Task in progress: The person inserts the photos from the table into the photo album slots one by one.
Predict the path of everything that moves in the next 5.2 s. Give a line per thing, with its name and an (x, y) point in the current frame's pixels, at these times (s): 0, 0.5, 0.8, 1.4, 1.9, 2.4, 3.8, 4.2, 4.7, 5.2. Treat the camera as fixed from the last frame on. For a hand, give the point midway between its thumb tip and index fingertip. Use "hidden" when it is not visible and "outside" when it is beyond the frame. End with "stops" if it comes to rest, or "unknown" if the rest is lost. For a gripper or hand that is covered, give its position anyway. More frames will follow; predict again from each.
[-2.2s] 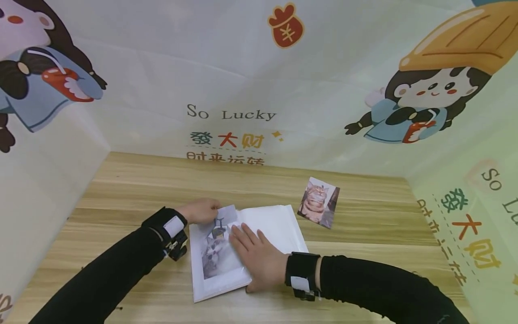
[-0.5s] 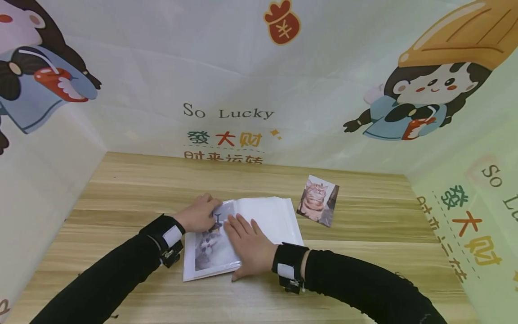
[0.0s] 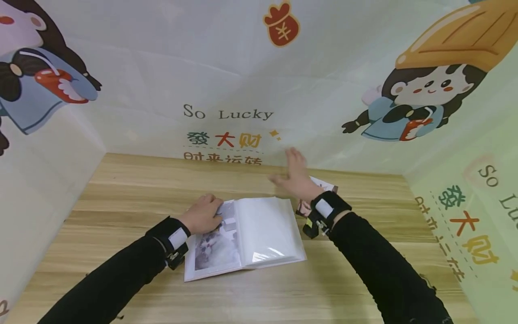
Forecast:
pink pig photo: (317, 196) (317, 201) (317, 201) (315, 207) (315, 193) (273, 162) (262, 177) (262, 178) (261, 179) (260, 184)
left hand: (219, 206) (228, 204) (235, 206) (245, 204) (245, 203) (245, 206) (239, 197) (239, 200) stops
right hand: (271, 166) (324, 181) (318, 195) (313, 201) (315, 183) (282, 159) (271, 169) (271, 170) (267, 170) (263, 175)

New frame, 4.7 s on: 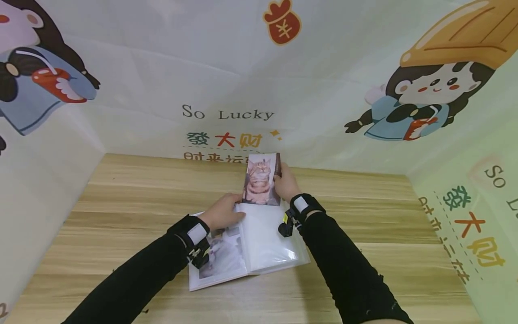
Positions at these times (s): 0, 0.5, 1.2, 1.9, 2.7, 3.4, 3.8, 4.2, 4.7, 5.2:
pink pig photo: (262, 180) (260, 184) (259, 200) (258, 204) (261, 217) (265, 233) (268, 239) (268, 240) (276, 241) (276, 241)
grayish photo: (220, 247) (220, 247) (220, 247) (220, 247) (220, 247) (220, 247) (220, 247) (220, 247) (220, 247) (232, 237)
left hand: (240, 203) (239, 203) (237, 200) (235, 196) (232, 198) (219, 206) (214, 207) (203, 211) (194, 208) (208, 185)
right hand: (268, 170) (264, 175) (261, 187) (250, 173) (239, 190) (240, 202) (242, 207) (245, 210) (259, 208) (249, 198)

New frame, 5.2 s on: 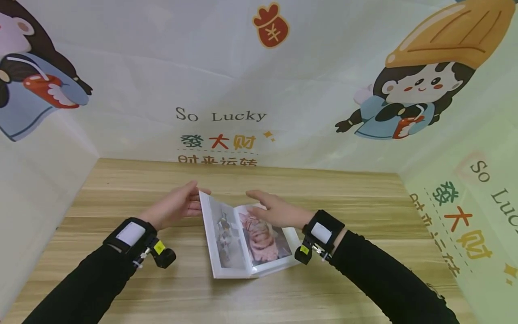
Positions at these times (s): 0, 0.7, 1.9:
white photo album: (245, 239) (261, 234) (270, 236)
left hand: (202, 186) (231, 214) (241, 226)
right hand: (243, 198) (253, 186) (273, 204)

